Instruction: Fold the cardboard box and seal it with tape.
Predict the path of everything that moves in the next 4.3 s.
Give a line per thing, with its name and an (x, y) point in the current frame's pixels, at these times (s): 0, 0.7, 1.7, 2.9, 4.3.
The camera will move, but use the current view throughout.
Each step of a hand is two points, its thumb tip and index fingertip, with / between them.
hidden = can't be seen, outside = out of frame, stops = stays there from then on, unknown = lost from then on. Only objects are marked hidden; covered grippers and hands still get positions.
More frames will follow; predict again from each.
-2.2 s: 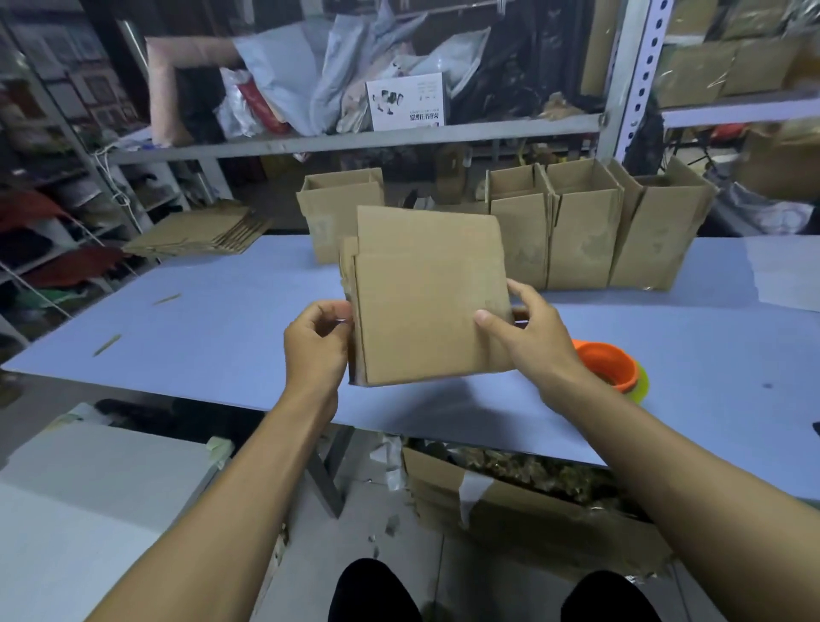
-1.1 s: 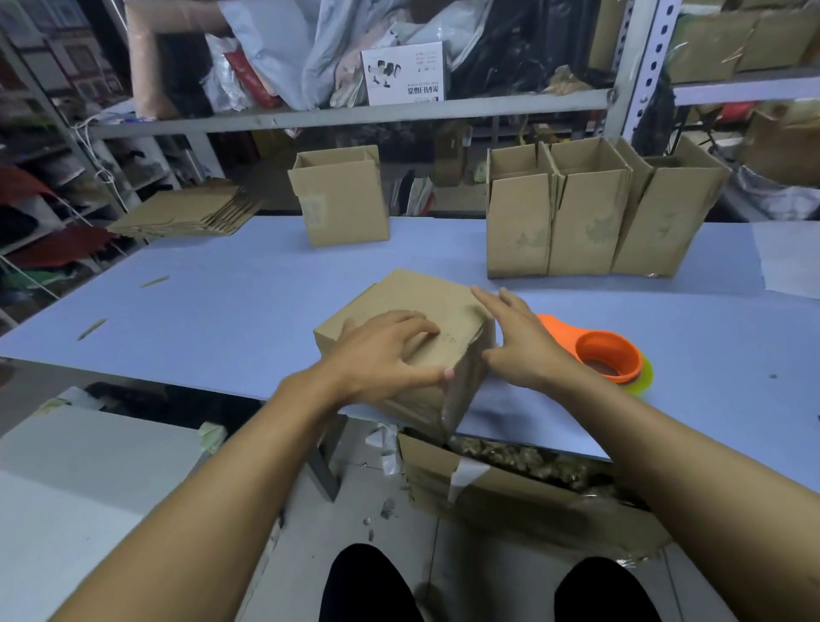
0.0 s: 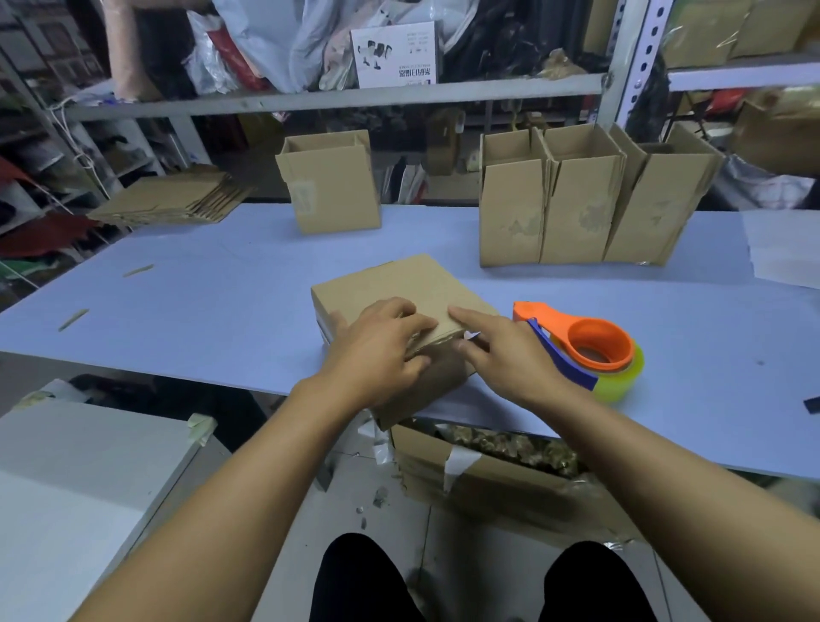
small brown cardboard box: (400, 327) (400, 326) (396, 333) (407, 352) (393, 326)
orange and blue tape dispenser: (583, 349) (583, 349) (582, 340) (542, 322) (557, 368)
left hand: (432, 351)/(433, 318) (433, 347)/(433, 349) (457, 352)/(447, 324) (452, 266)/(451, 279) (448, 349)/(441, 336)
right hand: (457, 340)/(450, 304) (449, 340)/(442, 341) (552, 360)/(564, 329) (534, 340)/(515, 256) (521, 360)/(512, 312)

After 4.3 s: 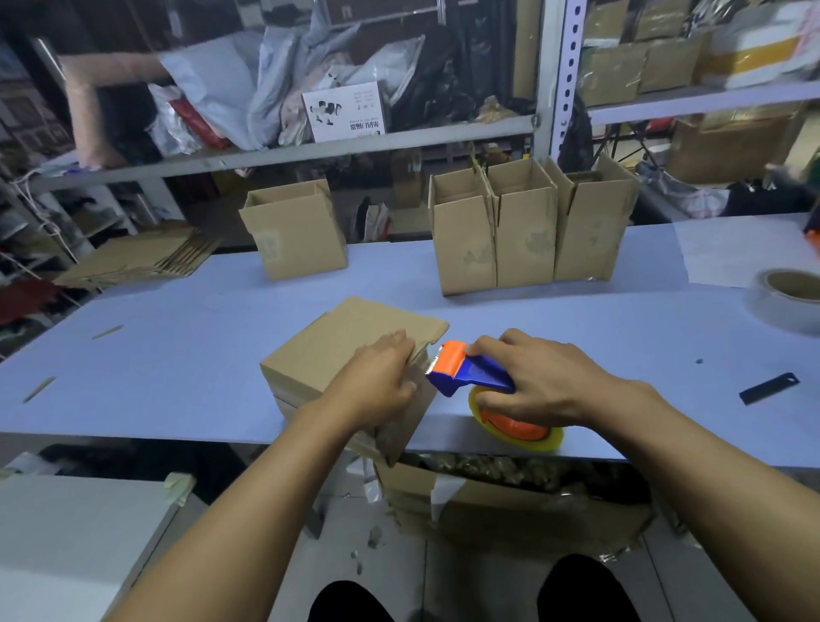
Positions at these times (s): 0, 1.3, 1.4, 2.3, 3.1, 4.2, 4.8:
small brown cardboard box: (352, 365) (347, 368) (347, 367) (348, 365) (345, 365) (360, 390) (360, 390)
orange and blue tape dispenser: (493, 391) (481, 401) (480, 401) (490, 399) (481, 389) (468, 347) (463, 383)
left hand: (409, 381)/(402, 369) (419, 346)/(412, 336) (418, 347)/(413, 338) (422, 370)/(416, 343) (419, 357)/(415, 337) (425, 292)/(430, 313) (386, 330)/(381, 348)
right hand: (475, 385)/(463, 340) (437, 379)/(449, 368) (437, 378)/(448, 368) (434, 376)/(447, 371) (430, 372)/(454, 361) (462, 353)/(461, 299) (464, 383)/(446, 328)

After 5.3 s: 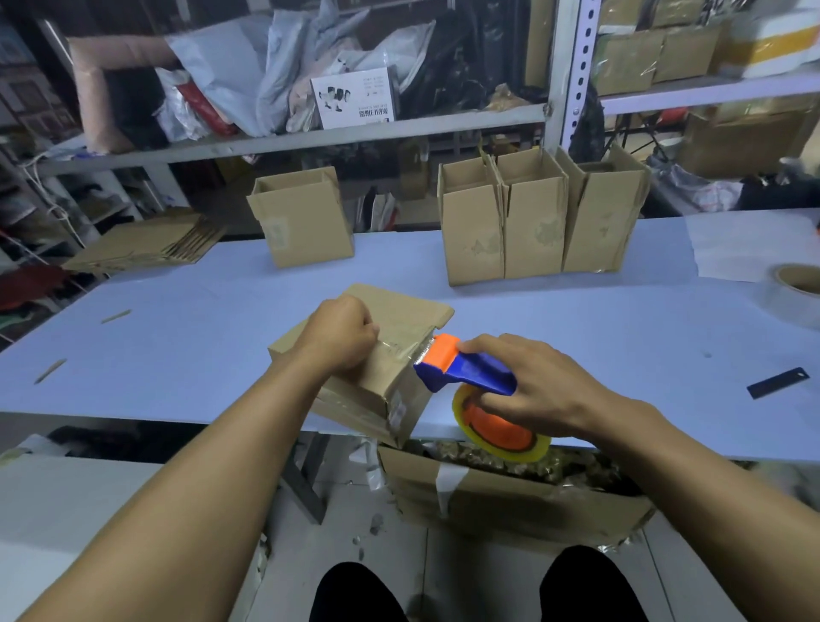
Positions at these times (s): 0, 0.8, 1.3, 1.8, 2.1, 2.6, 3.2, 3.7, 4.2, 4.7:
small brown cardboard box: (369, 362) (356, 350) (358, 351) (362, 351) (362, 352) (355, 347) (353, 342) (352, 343) (354, 348) (366, 354)
orange and blue tape dispenser: (484, 391) (475, 395) (482, 398) (514, 412) (504, 422) (479, 407) (480, 397) (486, 410) (504, 346) (526, 361)
left hand: (368, 323)/(354, 339) (404, 384)/(406, 325) (401, 370)/(405, 320) (397, 371)/(405, 322) (399, 374)/(405, 325) (408, 366)/(400, 356) (412, 356)/(408, 340) (409, 358)/(404, 341) (405, 363)/(404, 340) (388, 398)/(391, 361)
right hand: (474, 389)/(458, 341) (444, 383)/(447, 342) (455, 375)/(454, 337) (482, 393)/(472, 353) (475, 395)/(460, 364) (422, 379)/(433, 359) (419, 374)/(434, 371) (423, 386)/(450, 385) (496, 351)/(488, 332) (480, 367)/(468, 329)

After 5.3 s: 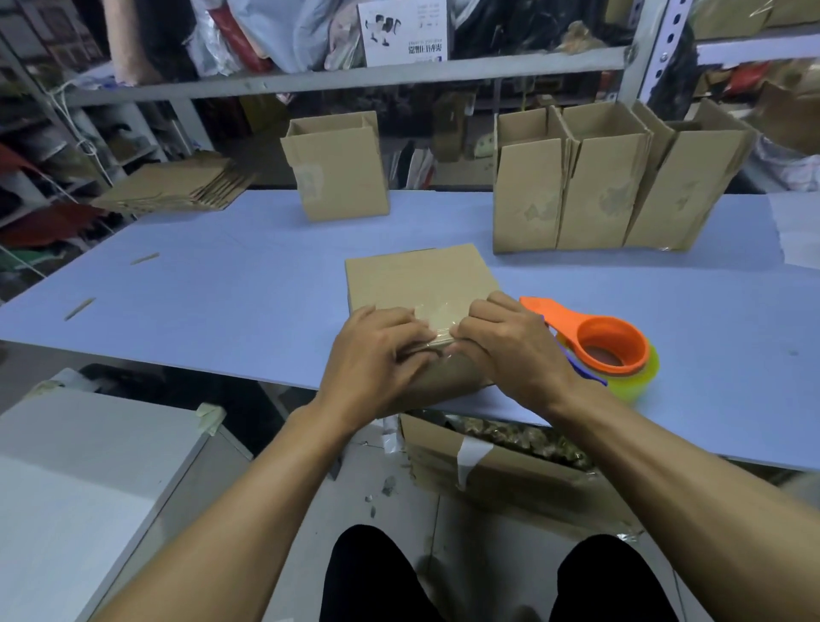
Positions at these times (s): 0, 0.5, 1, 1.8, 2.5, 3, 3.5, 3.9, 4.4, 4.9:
left hand: (433, 356)/(430, 337) (432, 351)/(433, 333) (429, 347)/(433, 332) (424, 350)/(427, 321) (428, 345)/(434, 335) (429, 349)/(421, 303) (427, 352)/(397, 278) (412, 370)/(399, 284) (425, 340)/(428, 302) (422, 346)/(426, 312)
right hand: (451, 330)/(464, 340) (444, 340)/(439, 334) (460, 339)/(452, 322) (460, 339)/(452, 318) (462, 334)/(453, 328) (436, 354)/(428, 300) (444, 363)/(440, 295) (459, 358)/(454, 296) (456, 347)/(450, 305) (467, 349)/(456, 331)

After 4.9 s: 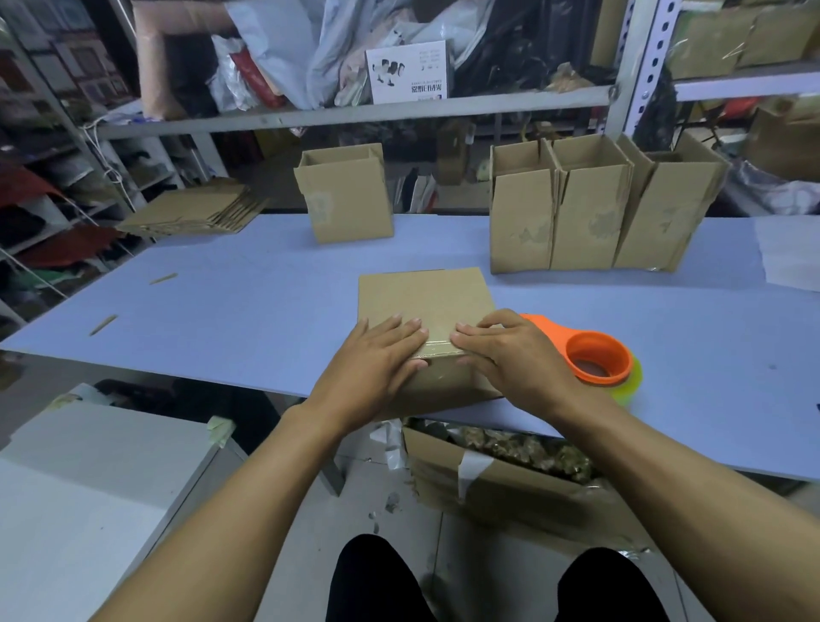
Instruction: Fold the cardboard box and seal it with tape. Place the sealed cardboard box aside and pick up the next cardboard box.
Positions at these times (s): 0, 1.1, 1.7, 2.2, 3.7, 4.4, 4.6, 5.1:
small brown cardboard box: (429, 333) (415, 284) (390, 322) (367, 280) (338, 220) stops
small brown cardboard box: (521, 209) (521, 209) (521, 209) (521, 209) (521, 209) (524, 202) (518, 197) (459, 230)
left hand: (421, 358)/(425, 327) (323, 288)/(342, 289) (347, 349)/(341, 323) (324, 320)/(325, 305) (407, 277)/(393, 246) (506, 210)/(532, 163) (512, 198)/(522, 188) (432, 242)/(438, 242)
right hand: (463, 361)/(453, 345) (474, 287)/(470, 276) (456, 350)/(458, 352) (424, 306)/(432, 316) (484, 279)/(489, 237) (544, 268)/(539, 247) (548, 265)/(552, 259) (502, 253)/(505, 216)

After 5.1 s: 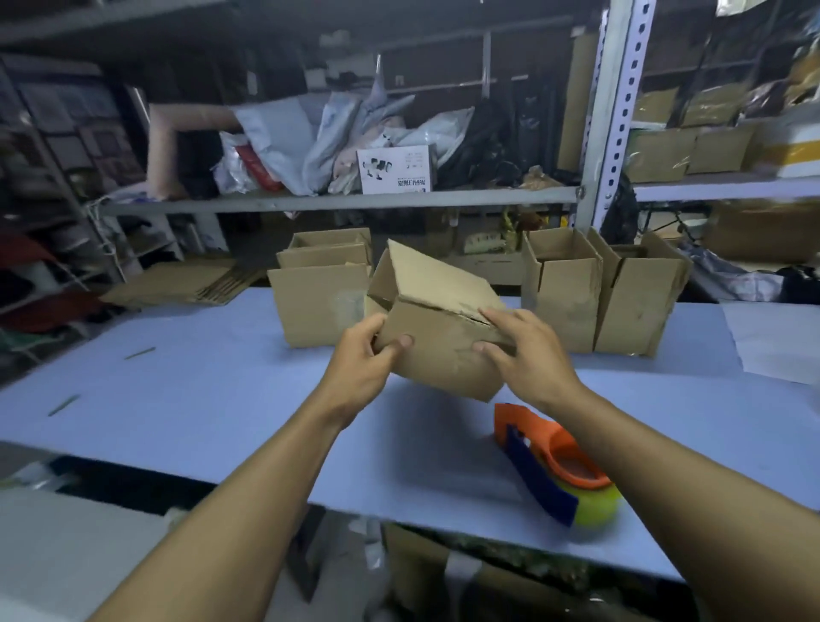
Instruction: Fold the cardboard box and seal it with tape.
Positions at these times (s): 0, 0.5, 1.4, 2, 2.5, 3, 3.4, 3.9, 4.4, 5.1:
orange and blue tape dispenser: (559, 464) (559, 464) (559, 464) (559, 464) (547, 463) (566, 415) (533, 412) (537, 396) (522, 398) (541, 435)
small brown cardboard box: (436, 321) (380, 429) (391, 411) (386, 400) (396, 409) (402, 415) (416, 430) (416, 430) (416, 430) (408, 414)
left hand: (407, 336)/(414, 335) (330, 475)/(305, 436) (346, 439)/(373, 415) (395, 438)/(405, 395) (432, 422)/(424, 411) (462, 391)/(444, 408) (492, 376)/(498, 381) (481, 355)/(482, 364) (453, 343)/(458, 357) (425, 355)/(390, 348)
right hand: (478, 345)/(480, 308) (435, 450)/(406, 416) (445, 426)/(416, 411) (429, 417)/(422, 406) (516, 441)/(551, 424) (540, 437)/(567, 393) (547, 459)/(536, 401) (525, 418)/(539, 366) (528, 420)/(525, 359) (541, 445)/(528, 396)

